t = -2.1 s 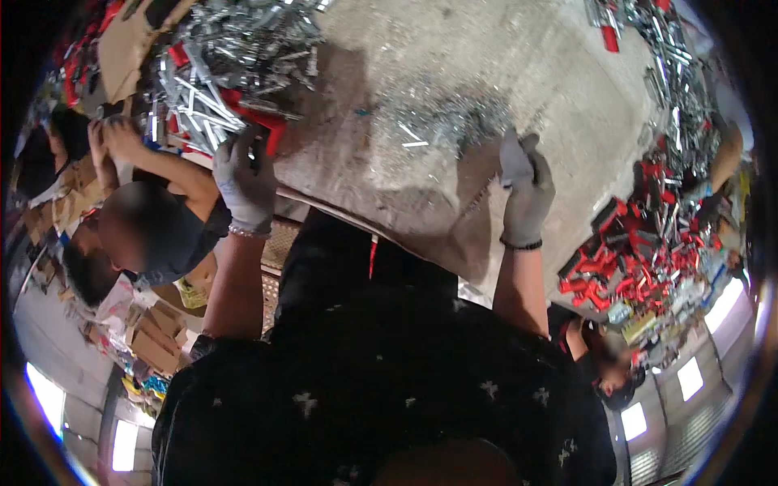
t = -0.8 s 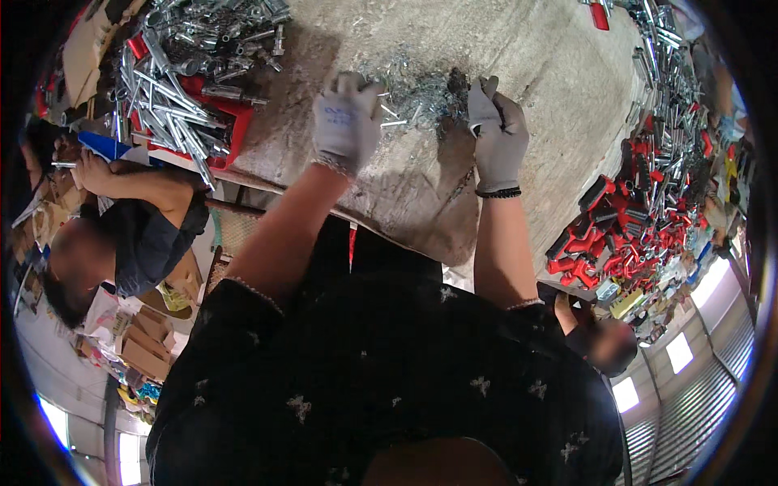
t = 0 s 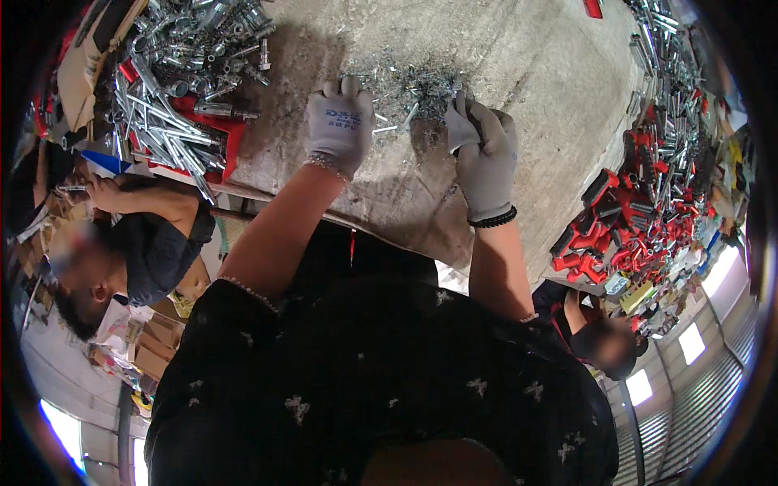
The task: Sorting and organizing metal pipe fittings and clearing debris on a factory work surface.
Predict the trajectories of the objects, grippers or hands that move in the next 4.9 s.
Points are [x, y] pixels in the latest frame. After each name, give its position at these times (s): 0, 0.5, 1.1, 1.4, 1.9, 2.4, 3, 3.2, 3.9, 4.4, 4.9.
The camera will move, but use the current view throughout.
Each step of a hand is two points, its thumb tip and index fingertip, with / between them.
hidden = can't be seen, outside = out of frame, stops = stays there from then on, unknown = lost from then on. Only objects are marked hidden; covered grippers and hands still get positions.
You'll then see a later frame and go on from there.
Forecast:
loose gray work glove: [459, 124] [457, 135] [459, 138] [452, 138] [448, 133] [467, 140] [447, 114] [471, 116] [448, 142] [417, 145] [417, 151]
pile of fine metal debris: [416, 89] [422, 91] [422, 91] [422, 91] [422, 91] [422, 91] [426, 86] [431, 94] stops
tiny silver metal pin: hidden hidden [383, 74] [346, 74] [322, 81] hidden hidden hidden hidden hidden hidden
left hand: [360, 112]/[358, 106] [353, 81]/[353, 74] [378, 73]/[368, 68] [342, 76]/[350, 67] [336, 91]/[343, 76] [223, 155]/[216, 139] [405, 95]/[405, 88] [407, 93]/[406, 86] [337, 148]/[335, 131] [347, 104]/[342, 96] [360, 86]/[355, 82]
right hand: [468, 126]/[470, 104] [459, 128]/[464, 115] [463, 138]/[465, 121] [457, 136]/[461, 121] [460, 135]/[461, 118] [476, 144]/[476, 125] [452, 118]/[448, 93] [482, 121]/[479, 96] [458, 146]/[455, 125] [434, 152]/[427, 132] [427, 151]/[420, 132]

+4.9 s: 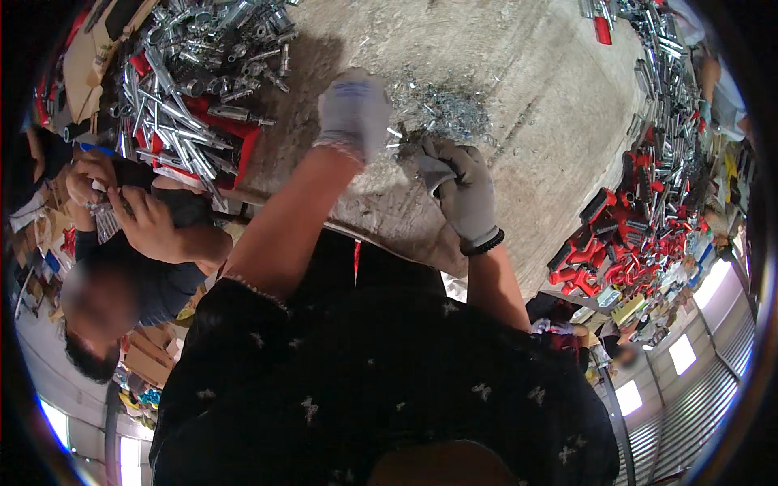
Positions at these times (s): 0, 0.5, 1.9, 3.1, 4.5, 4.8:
loose gray work glove: [432, 168] [445, 164] [475, 180] [499, 115] [291, 141] [315, 126]
left hand: [377, 99]/[371, 95] [242, 118]/[241, 100] [417, 125]/[415, 101] [277, 142]/[273, 132] [294, 195]/[291, 182] [295, 212]/[292, 201]
right hand: [441, 169]/[435, 149] [465, 171]/[459, 147] [473, 177]/[475, 166] [502, 114]/[510, 103] [303, 142]/[294, 131] [342, 123]/[333, 107]

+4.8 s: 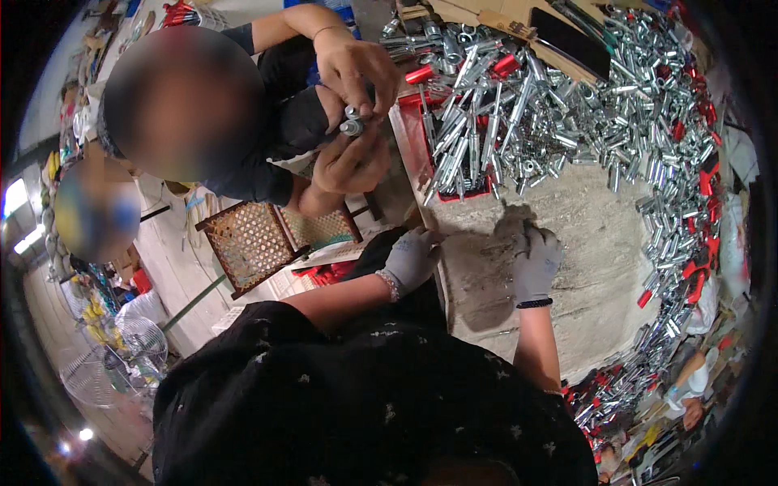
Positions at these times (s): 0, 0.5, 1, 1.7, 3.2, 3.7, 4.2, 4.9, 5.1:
loose gray work glove: [520, 232] [538, 248] [546, 252] [545, 249] [545, 249] [545, 249] [545, 249] [547, 238] [574, 198]
left hand: [437, 248]/[439, 239] [437, 276]/[441, 268] [438, 280]/[441, 271] [408, 119]/[400, 97] [387, 218]/[387, 206] [455, 166]/[452, 154] [438, 141]/[432, 134] [431, 245]/[432, 238] [427, 245]/[429, 238]
right hand: [521, 240]/[525, 227] [544, 248]/[552, 241] [548, 258]/[564, 246] [532, 339]/[548, 327] [529, 326]/[542, 310] [527, 341]/[541, 327] [526, 335]/[540, 321] [541, 242]/[551, 236] [566, 211]/[575, 201]

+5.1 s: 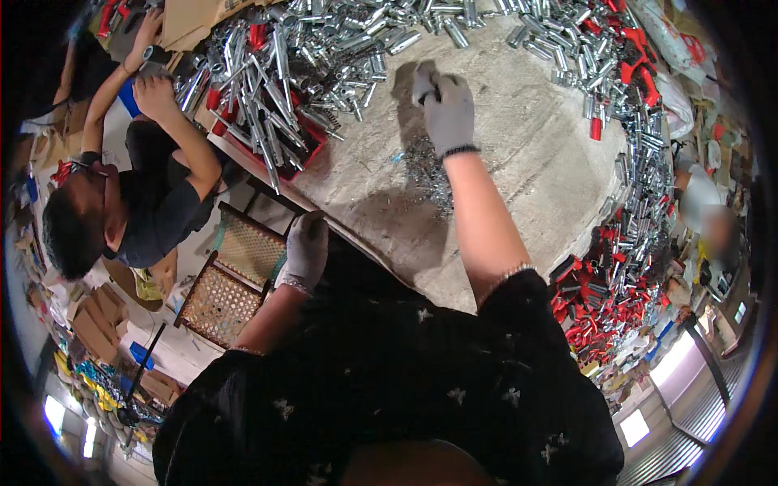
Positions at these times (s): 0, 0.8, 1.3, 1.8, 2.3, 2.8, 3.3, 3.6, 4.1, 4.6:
loose gray work glove: [423, 83] [367, 167] [383, 218] [410, 229] [446, 157] [410, 165] [428, 161] [472, 74] [522, 126] [531, 170]
pile of fine metal debris: [428, 174] [428, 174] [428, 174] [428, 174] [430, 183] [428, 193] [427, 200] [437, 198] stops
left hand: [323, 223]/[321, 215] [298, 228]/[297, 220] [297, 260]/[296, 254] [322, 308]/[319, 303] [316, 276]/[314, 269] [360, 252]/[358, 245] [350, 252]/[349, 246] [351, 250]/[351, 244] [342, 250]/[343, 244] [357, 247]/[360, 240]
right hand: [426, 100]/[430, 84] [363, 173]/[362, 165] [393, 219]/[385, 213] [425, 223]/[415, 220] [453, 161]/[455, 153] [438, 166]/[427, 161] [449, 164]/[439, 152] [470, 90]/[463, 76] [525, 140]/[522, 128] [522, 186]/[522, 174]

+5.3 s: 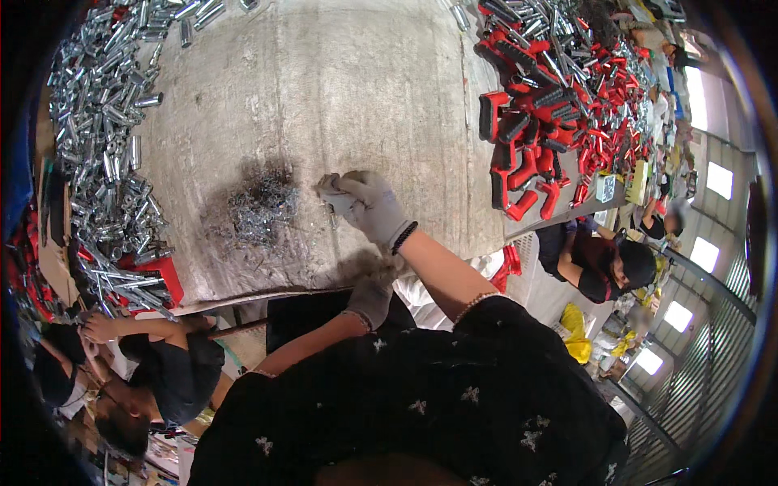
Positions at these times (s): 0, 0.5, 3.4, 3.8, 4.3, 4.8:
loose gray work glove: [334, 193] [342, 178] [398, 204] stops
left hand: [384, 293]/[391, 272] [375, 303]/[385, 280] [360, 294]/[373, 277] [348, 300]/[362, 282] [323, 315]/[318, 308] [354, 272]/[356, 261]
right hand: [361, 186]/[344, 170] [369, 172]/[367, 149] [345, 224]/[344, 217] [348, 223]/[346, 215] [207, 270]/[206, 262] [237, 249]/[229, 230]

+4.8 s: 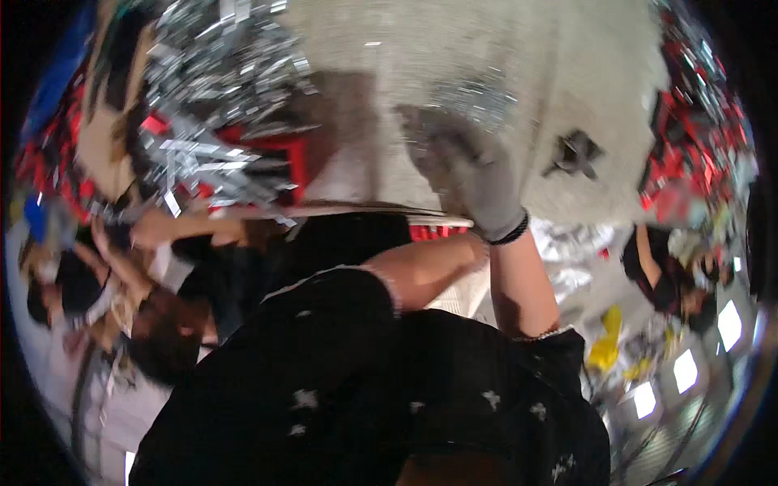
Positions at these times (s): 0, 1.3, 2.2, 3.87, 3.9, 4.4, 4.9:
loose gray work glove: [575, 153] [564, 136] [519, 97] [497, 109] [513, 114] [517, 174] [472, 173]
pile of fine metal debris: [474, 100] [474, 100] [483, 107] [469, 129] stops
left hand: [488, 213]/[493, 202] [488, 248]/[498, 238] [490, 245]/[496, 229] [477, 223]/[474, 205] [474, 220]/[471, 202] [383, 150]/[386, 131] [118, 195]/[109, 180]
right hand: [450, 149]/[447, 123] [557, 145]/[566, 129] [519, 111]/[530, 90] [516, 131]/[511, 103] [527, 134]/[527, 107] [507, 184]/[519, 165] [471, 178]/[482, 172]

